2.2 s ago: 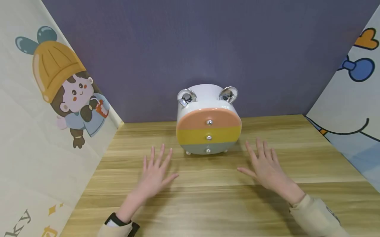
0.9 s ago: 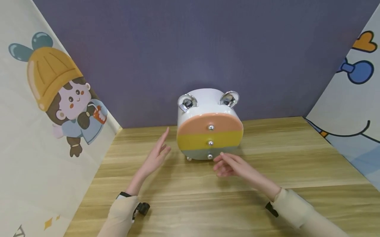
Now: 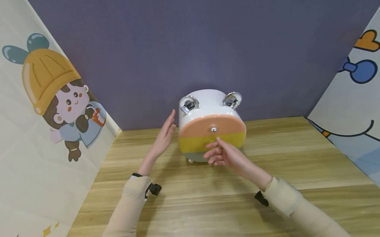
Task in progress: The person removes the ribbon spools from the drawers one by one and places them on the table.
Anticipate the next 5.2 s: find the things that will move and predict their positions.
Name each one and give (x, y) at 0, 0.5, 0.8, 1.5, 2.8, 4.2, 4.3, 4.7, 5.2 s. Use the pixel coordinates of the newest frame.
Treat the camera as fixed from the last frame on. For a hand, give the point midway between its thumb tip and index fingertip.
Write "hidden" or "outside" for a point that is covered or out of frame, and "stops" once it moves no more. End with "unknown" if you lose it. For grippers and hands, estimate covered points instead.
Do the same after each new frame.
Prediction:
peach-orange drawer with silver knob: (213, 127) (213, 127) (213, 127) (213, 127) (213, 130) (215, 136) (216, 137) (217, 140) (218, 142)
right hand: (213, 144) (213, 136) (212, 134) (212, 130) (214, 134) (219, 144) (219, 145) (220, 151) (221, 156)

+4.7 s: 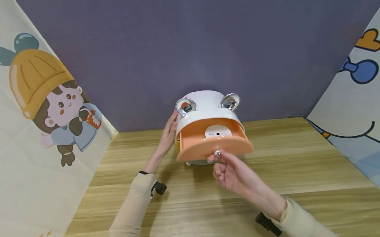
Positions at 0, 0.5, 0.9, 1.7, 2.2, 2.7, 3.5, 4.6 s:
white spool of pale gold ribbon: (218, 133) (218, 133) (218, 133) (218, 133) (218, 133) (218, 133) (218, 133) (218, 145)
right hand: (218, 155) (219, 161) (220, 165) (221, 171) (225, 184) (244, 150) (220, 140) (221, 145)

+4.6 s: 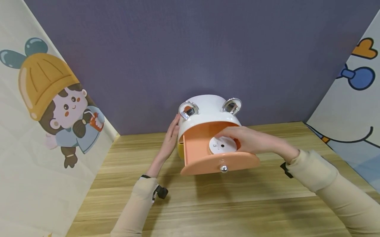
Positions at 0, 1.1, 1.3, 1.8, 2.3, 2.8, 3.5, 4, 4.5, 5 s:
white spool of pale gold ribbon: (223, 145) (223, 141) (225, 138) (236, 133) (250, 134) (264, 137) (271, 150) (269, 159) (267, 167) (266, 171)
right hand: (223, 148) (224, 144) (227, 141) (237, 137) (250, 138) (265, 141) (273, 152) (269, 162) (268, 169) (267, 174)

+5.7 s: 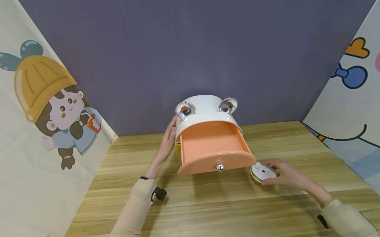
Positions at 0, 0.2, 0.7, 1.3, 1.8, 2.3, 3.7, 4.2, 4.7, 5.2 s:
right hand: (264, 175) (264, 175) (264, 177) (264, 179) (264, 181) (264, 179) (224, 174) (222, 172) (220, 170) (217, 165)

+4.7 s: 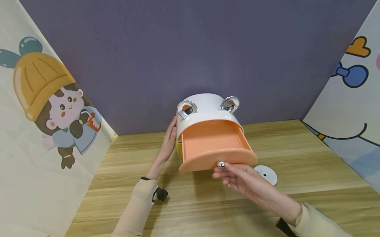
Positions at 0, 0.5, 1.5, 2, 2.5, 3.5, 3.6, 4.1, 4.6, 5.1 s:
peach-orange drawer with silver knob: (216, 149) (214, 147) (212, 137) (211, 133) stops
yellow drawer with silver knob: (180, 150) (180, 150) (180, 150) (180, 150) (180, 150) (180, 150) (180, 150) (210, 147) (211, 148) (212, 151)
right hand: (222, 169) (220, 164) (215, 144) (213, 140) (212, 137) (211, 155) (210, 154) (210, 151) (212, 153) (213, 157)

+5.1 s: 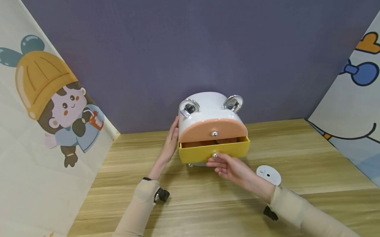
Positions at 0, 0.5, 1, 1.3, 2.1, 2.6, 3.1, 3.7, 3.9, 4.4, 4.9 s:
yellow drawer with silver knob: (214, 151) (216, 155) (217, 160) (218, 161) (220, 165) (221, 167) (221, 169) stops
right hand: (215, 157) (217, 164) (218, 170) (219, 173) (222, 180) (223, 185) (223, 189) (219, 208) (217, 206) (200, 165) (201, 168)

